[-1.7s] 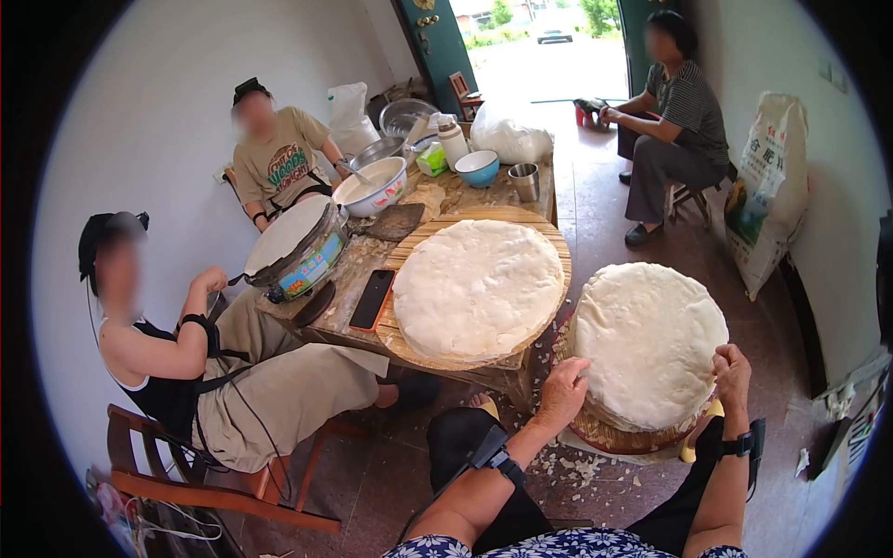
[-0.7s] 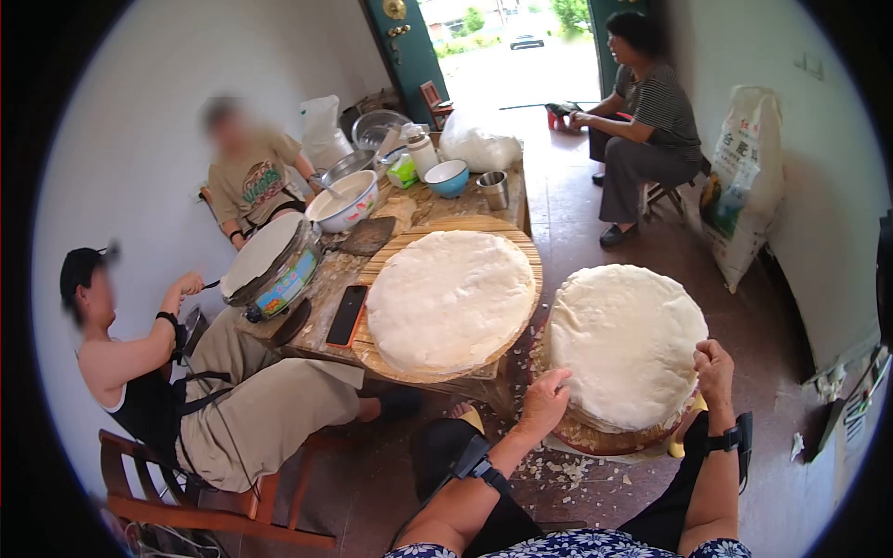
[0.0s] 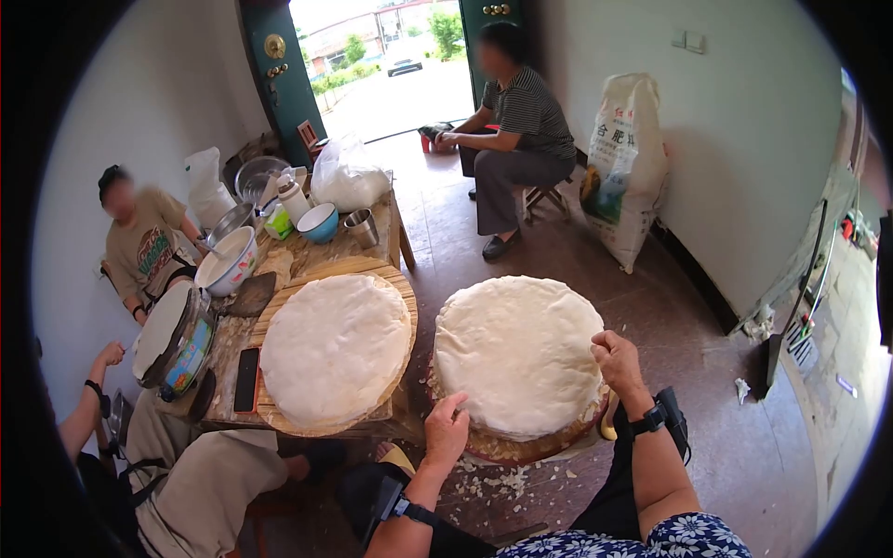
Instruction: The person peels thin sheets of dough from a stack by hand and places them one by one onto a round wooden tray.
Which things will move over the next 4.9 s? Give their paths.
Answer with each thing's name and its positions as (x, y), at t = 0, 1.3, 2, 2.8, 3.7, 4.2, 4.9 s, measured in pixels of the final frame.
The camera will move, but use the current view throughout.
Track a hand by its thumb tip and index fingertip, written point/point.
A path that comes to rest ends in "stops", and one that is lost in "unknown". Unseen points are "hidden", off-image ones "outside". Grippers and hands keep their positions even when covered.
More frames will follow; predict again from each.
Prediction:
left hand: (463, 411)/(462, 395) (462, 412)/(463, 396) (463, 415)/(463, 398) (450, 412)/(451, 396) (440, 411)/(440, 397) (434, 415)/(434, 400) (368, 414)/(360, 396)
right hand: (595, 347)/(595, 342) (594, 349)/(594, 344) (593, 352)/(592, 346) (574, 363)/(572, 358) (555, 387)/(557, 376) (546, 393)/(548, 381) (450, 357)/(450, 344)

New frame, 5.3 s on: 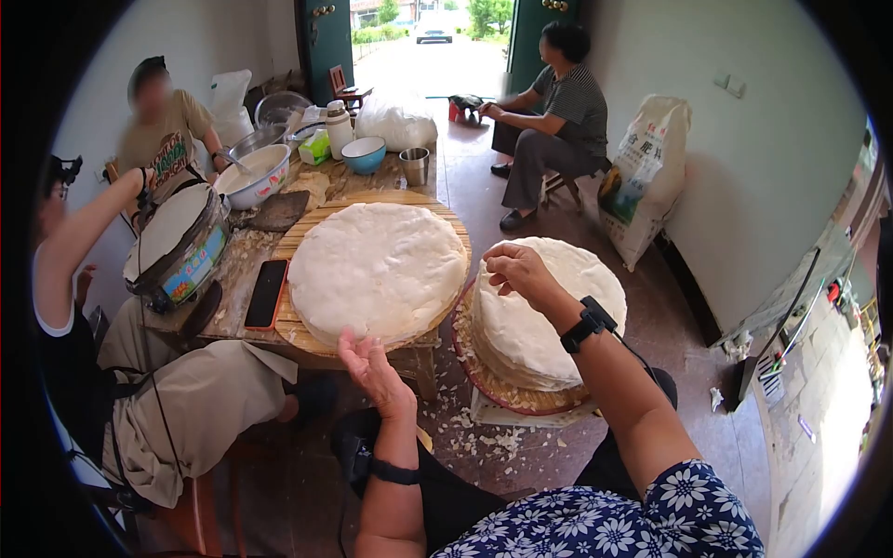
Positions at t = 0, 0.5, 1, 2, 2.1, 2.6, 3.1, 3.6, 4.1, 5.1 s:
thin round dough sheet: (377, 271) (377, 271) (374, 270) (406, 264) (408, 264) (505, 258) (556, 305) stops
left hand: (376, 343)/(349, 327) (352, 348)/(328, 339) (351, 348)/(330, 338) (376, 346)/(365, 337) (392, 342)/(393, 340) (455, 320)/(462, 317) (516, 348)/(512, 349) (512, 344)/(510, 349) stops
right hand: (490, 261)/(483, 261) (466, 272)/(461, 269) (462, 257)/(460, 259) (485, 239)/(483, 237) (481, 239)/(479, 235) (587, 222)/(582, 217) (624, 304)/(622, 298) (623, 308)/(623, 307) (622, 312)/(621, 312) (625, 316)/(627, 306)

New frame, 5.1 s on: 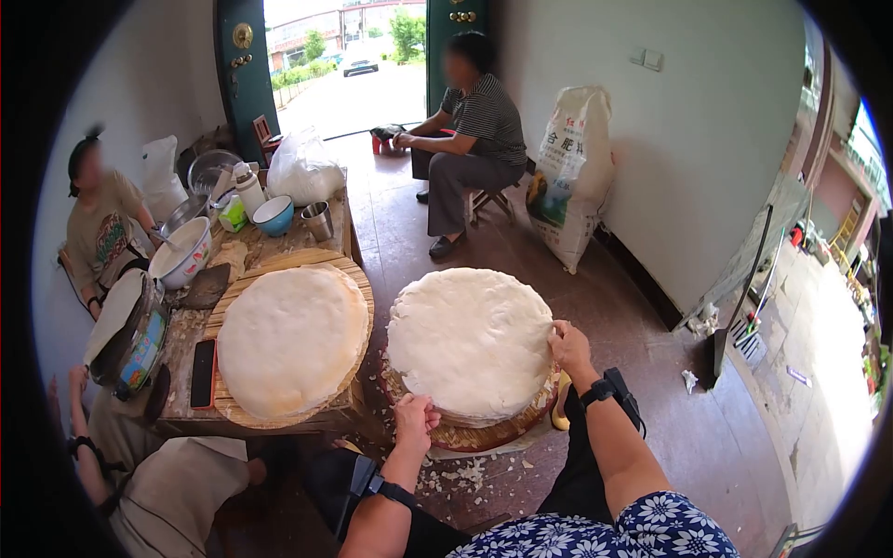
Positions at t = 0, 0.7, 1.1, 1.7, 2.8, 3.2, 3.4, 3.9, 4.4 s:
left hand: (427, 396)/(426, 399) (423, 392)/(415, 391) (424, 391)/(415, 390) (410, 390)/(399, 386) (415, 397)/(394, 378) (426, 398)/(411, 379) (424, 399)/(411, 378) (425, 400)/(416, 383) (426, 400)/(417, 383)

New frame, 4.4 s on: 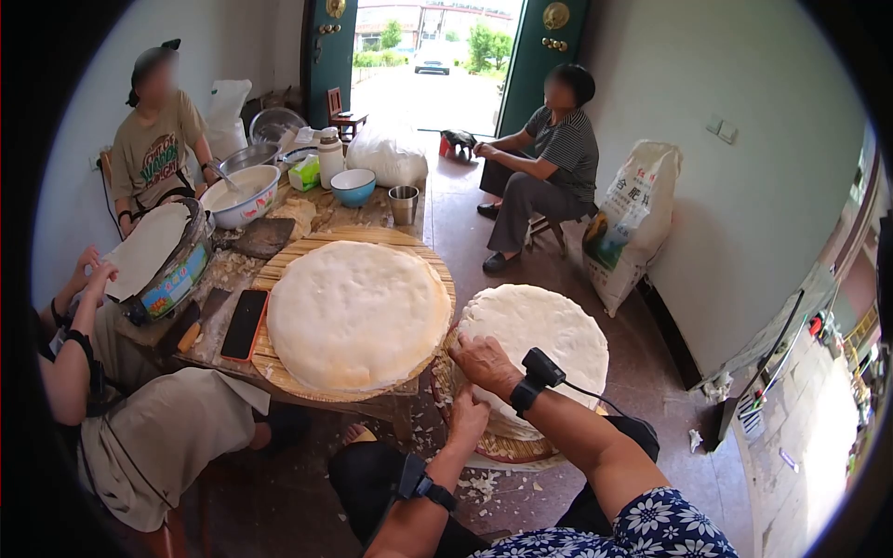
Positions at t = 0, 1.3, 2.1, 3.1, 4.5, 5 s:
thin round dough sheet: (144, 250) (144, 250) (144, 250) (144, 250) (359, 313) (361, 312)
right hand: (465, 359)/(459, 352) (431, 432)/(421, 423) (466, 373)/(460, 365) (471, 333)/(463, 326) (446, 280)/(446, 281) (426, 280)/(425, 275)

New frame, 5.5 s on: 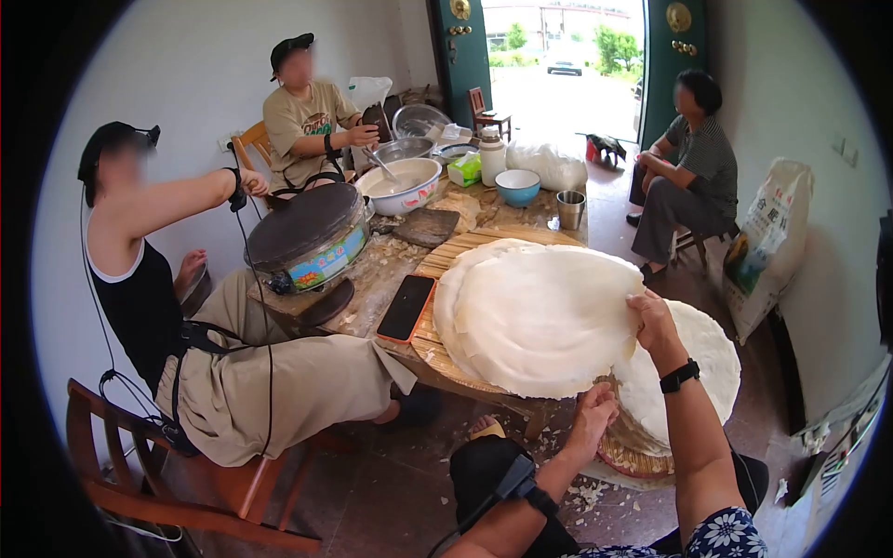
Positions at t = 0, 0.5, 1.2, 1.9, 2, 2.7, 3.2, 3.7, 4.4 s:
thin round dough sheet: (547, 318) (634, 316) (687, 372) stops
left hand: (613, 400)/(610, 386) (591, 393)/(601, 394) (628, 394)/(625, 390) (622, 394)/(618, 388) (623, 394)/(619, 387) (627, 393)/(612, 388) stops
right hand: (629, 297)/(624, 286) (714, 282)/(708, 272) (740, 378)/(738, 369) (745, 380)/(741, 378) (743, 381)/(740, 380) (744, 377)/(744, 374) (742, 378)/(746, 364) stops

